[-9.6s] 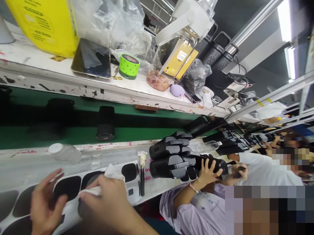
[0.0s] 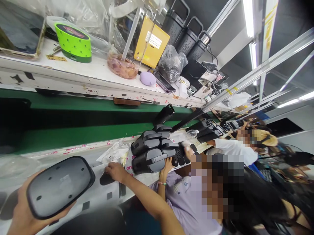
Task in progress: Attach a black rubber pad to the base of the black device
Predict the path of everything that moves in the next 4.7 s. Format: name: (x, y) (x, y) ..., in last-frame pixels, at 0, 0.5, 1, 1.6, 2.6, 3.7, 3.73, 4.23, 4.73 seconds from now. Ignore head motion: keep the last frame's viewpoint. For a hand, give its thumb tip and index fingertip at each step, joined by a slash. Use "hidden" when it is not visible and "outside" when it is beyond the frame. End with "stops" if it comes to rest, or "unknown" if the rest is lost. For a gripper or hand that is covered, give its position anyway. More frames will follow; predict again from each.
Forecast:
black device with oval base: hidden hidden (62, 231) (56, 230) (57, 228) (54, 222) (54, 222) (57, 224) (60, 220)
black rubber pad: (107, 178) (137, 181) (62, 225) (55, 227) (57, 225) (53, 221) (53, 221) (57, 221) (60, 219)
right hand: (106, 173)/(105, 172) (141, 172)/(143, 172) (71, 200)/(83, 195) (66, 200)/(80, 192) (69, 199)/(82, 193) (62, 198)/(76, 187) (62, 199)/(75, 188) (57, 211)/(83, 173) outside/(86, 174)

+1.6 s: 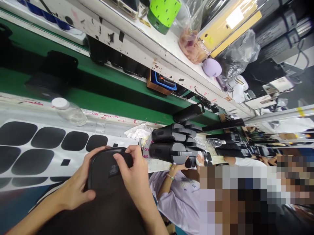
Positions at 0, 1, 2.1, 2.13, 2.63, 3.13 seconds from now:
black device with oval base: (109, 174) (110, 172) (108, 167) stops
left hand: (94, 192)/(102, 148) (90, 178)/(104, 149) (106, 178)/(102, 145) (106, 178)/(102, 145) (109, 173)/(106, 146) (106, 149)/(109, 142)
right hand: (116, 155)/(124, 153) (118, 155)/(125, 154) (115, 152)/(122, 148) (115, 153)/(122, 148) (110, 160)/(126, 139) (119, 186)/(128, 140)

